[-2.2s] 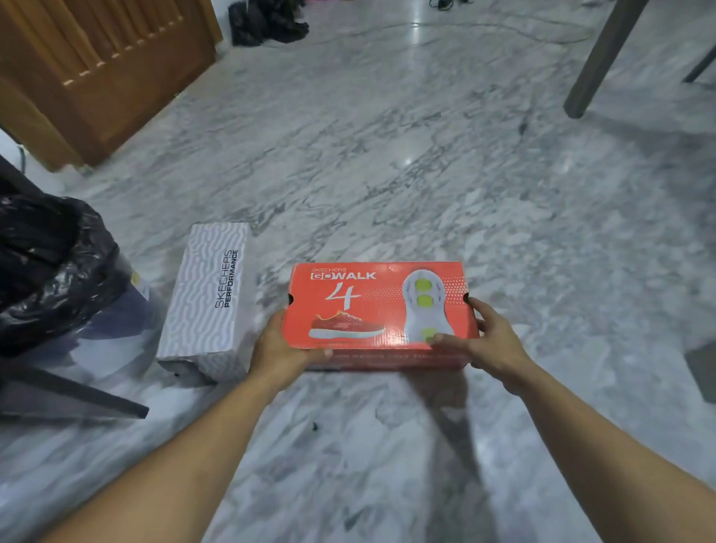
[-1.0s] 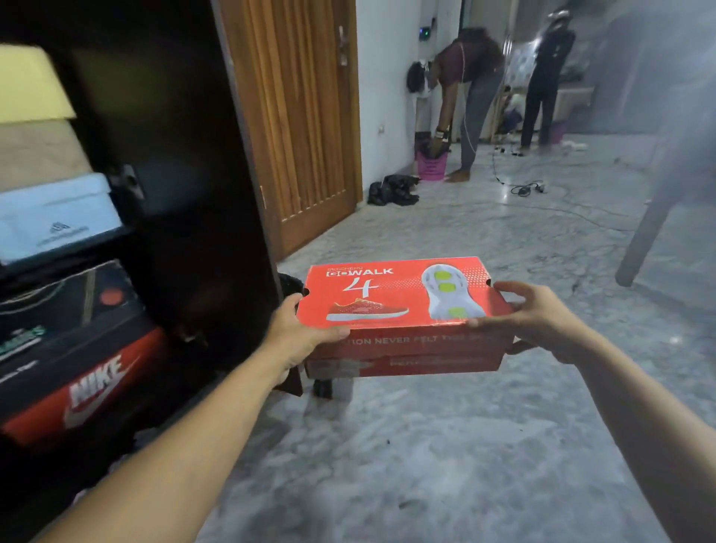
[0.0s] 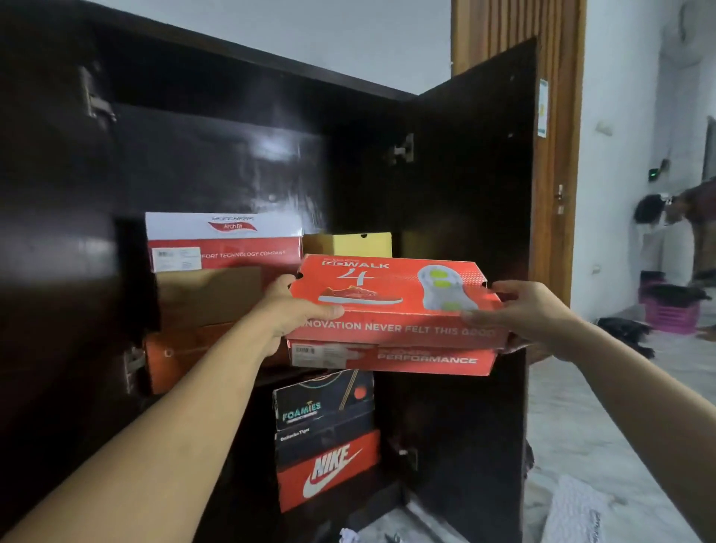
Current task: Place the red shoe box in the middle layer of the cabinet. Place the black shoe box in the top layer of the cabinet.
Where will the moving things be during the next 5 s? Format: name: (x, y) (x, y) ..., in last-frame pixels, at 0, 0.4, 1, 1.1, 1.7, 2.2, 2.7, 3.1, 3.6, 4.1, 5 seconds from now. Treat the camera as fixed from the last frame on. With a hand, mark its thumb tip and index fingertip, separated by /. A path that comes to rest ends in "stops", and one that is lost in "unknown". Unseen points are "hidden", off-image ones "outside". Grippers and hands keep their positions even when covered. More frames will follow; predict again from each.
red Skechers GoWalk shoe box: (394, 312) (333, 213) (255, 162) (245, 164) (227, 182) (216, 176) stops
black and white Skechers shoe box: (575, 513) (575, 513) (575, 513) (575, 513) (575, 513) (575, 513) (575, 513) (575, 513) (575, 513) (574, 514) (605, 536)
left hand: (346, 315)/(315, 288) (292, 207)/(263, 191) (217, 148)/(183, 137) (205, 153)/(172, 141) (190, 174)/(140, 137) (267, 209)/(249, 181) (399, 301)/(387, 283) (533, 463)/(507, 434) outside/(563, 525) outside/(539, 525) outside
right hand: (458, 318)/(480, 290) (395, 210)/(414, 207) (303, 154)/(322, 157) (291, 157)/(308, 159) (271, 169)/(292, 157) (305, 202)/(320, 194) (416, 275)/(422, 269) (571, 420)/(580, 421) (625, 534)/(616, 530) outside outside

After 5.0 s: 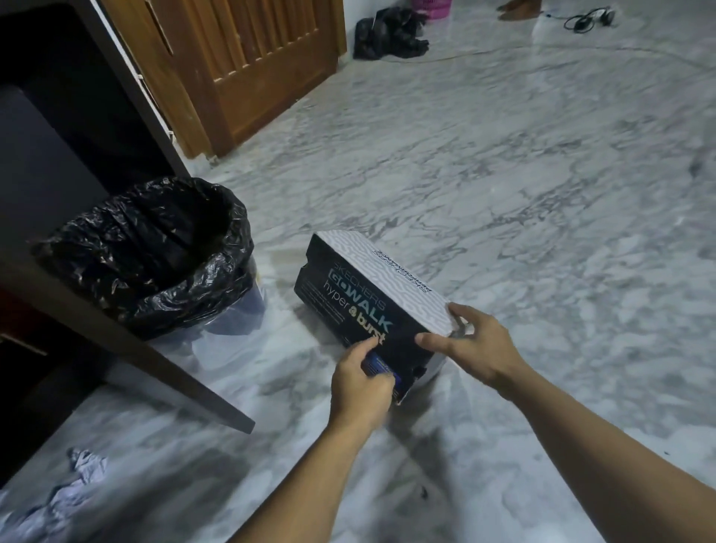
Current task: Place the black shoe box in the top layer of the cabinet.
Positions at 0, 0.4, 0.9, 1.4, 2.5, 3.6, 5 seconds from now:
black and white Skechers shoe box: (375, 313) (419, 340) (461, 358) (491, 355) hidden hidden hidden
left hand: (386, 381)/(381, 338) (337, 352)/(319, 304) (409, 393)/(367, 328) (407, 398)/(391, 335) unknown
right hand: (418, 339)/(443, 311) (509, 340)/(512, 331) (532, 383)/(552, 359) (568, 405)/(602, 336) unknown

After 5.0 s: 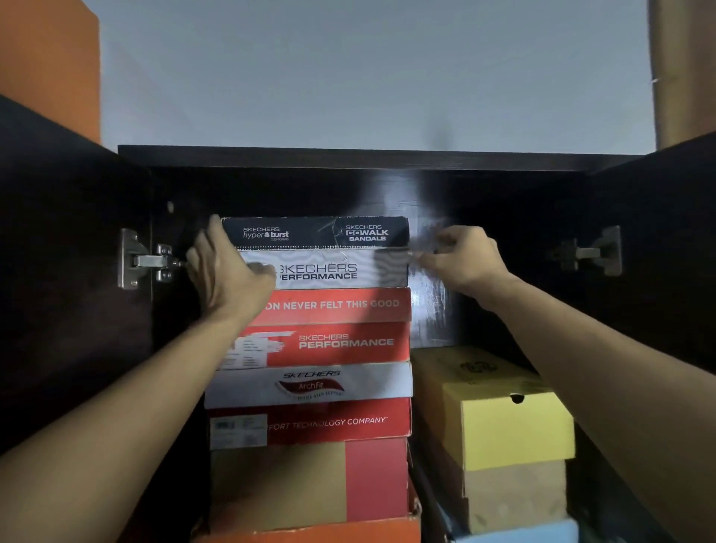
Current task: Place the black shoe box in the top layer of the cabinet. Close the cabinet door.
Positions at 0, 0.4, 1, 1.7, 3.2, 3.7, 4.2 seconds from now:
dark wooden cabinet door: (666, 313) (666, 313) (666, 313) outside outside hidden hidden
dark wooden cabinet door: (56, 302) (56, 302) (56, 302) (56, 302) (56, 302) (56, 302) (76, 517)
left hand: (265, 266)/(214, 219) (446, 402)/(419, 343) outside outside outside/(381, 505) outside outside
right hand: (414, 252)/(436, 236) (590, 379)/(611, 344) outside outside (447, 528)/(450, 443) outside unknown

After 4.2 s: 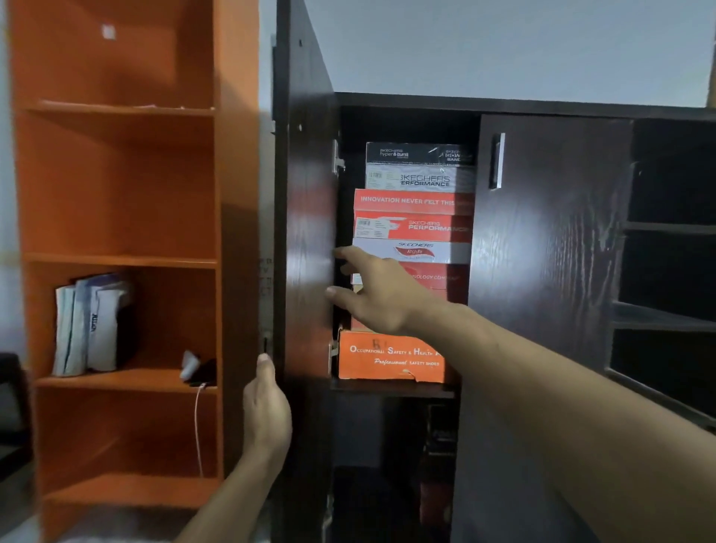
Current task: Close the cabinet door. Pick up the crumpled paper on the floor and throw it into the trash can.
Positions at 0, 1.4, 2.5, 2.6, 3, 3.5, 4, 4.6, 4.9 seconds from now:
dark wooden cabinet door: (302, 291) (394, 270) (392, 488) stops
trash can with black liner: (655, 517) (655, 517) (655, 517) (655, 517) outside outside outside outside outside
left hand: (264, 354)/(274, 355) (433, 399)/(439, 338) (537, 519)/(540, 468) outside/(566, 496) outside outside outside outside outside
right hand: (325, 289)/(334, 248) (470, 308)/(467, 256) (608, 506)/(602, 481) outside/(645, 530) outside outside outside outside outside

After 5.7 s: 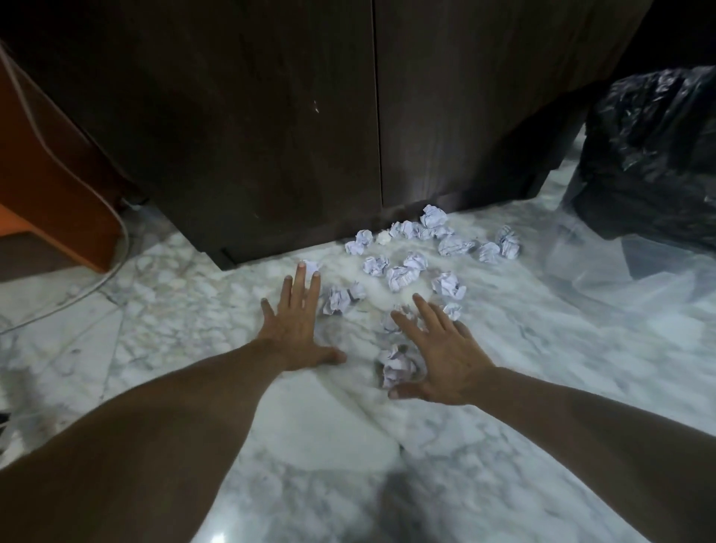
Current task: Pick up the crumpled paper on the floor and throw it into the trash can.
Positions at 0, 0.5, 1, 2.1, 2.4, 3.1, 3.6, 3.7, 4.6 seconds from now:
handful of crumpled paper: (339, 298) (343, 300) (352, 295) (688, 171) hidden hidden hidden hidden hidden
handful of crumpled paper: (398, 356) (382, 333) (400, 313) hidden hidden hidden hidden hidden hidden
handful of crumpled paper: (472, 255) (472, 255) (472, 255) (472, 255) (472, 255) (472, 255) (452, 256) (450, 259) (468, 271)
left hand: (350, 355)/(316, 270) (354, 313)/(357, 275) (360, 302)/(355, 288) outside/(715, 40) (577, 71)/(558, 124) (353, 271)/(290, 248) (408, 284)/(377, 231) (413, 279)/(390, 237) (410, 272)/(398, 266)
right hand: (388, 392)/(395, 308) (379, 349)/(378, 315) (417, 321)/(401, 313) outside outside (452, 272)/(491, 222) (437, 287)/(457, 233) (435, 287)/(452, 242) (463, 277)/(464, 260)

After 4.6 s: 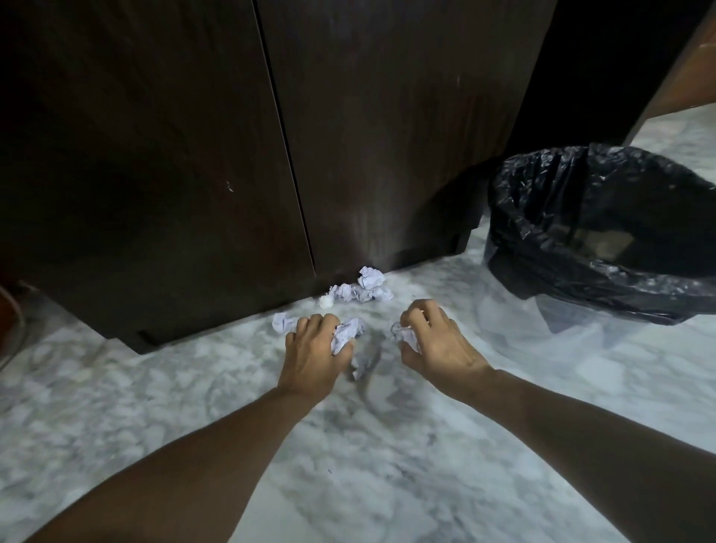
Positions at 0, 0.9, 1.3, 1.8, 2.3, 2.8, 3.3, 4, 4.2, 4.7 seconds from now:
handful of crumpled paper: (341, 334) (566, 184) hidden hidden hidden hidden hidden hidden hidden hidden
handful of crumpled paper: (407, 334) (615, 230) hidden hidden hidden hidden hidden hidden hidden hidden
left hand: (349, 340)/(336, 333) (652, 182)/(554, 132) (528, 180)/(478, 159) (372, 355)/(299, 294) (369, 350)/(301, 297) (353, 318)/(337, 286) (334, 328)/(324, 315) (331, 325)/(336, 299) (343, 324)/(344, 307) (341, 325)/(344, 304)
right hand: (402, 342)/(402, 323) (708, 134)/(691, 141) (659, 123)/(652, 126) (410, 304)/(419, 281) (391, 334)/(407, 301) (396, 333)/(408, 313) (396, 335)/(404, 313) (357, 298)/(354, 280) (364, 301)/(363, 286) (362, 305)/(352, 288)

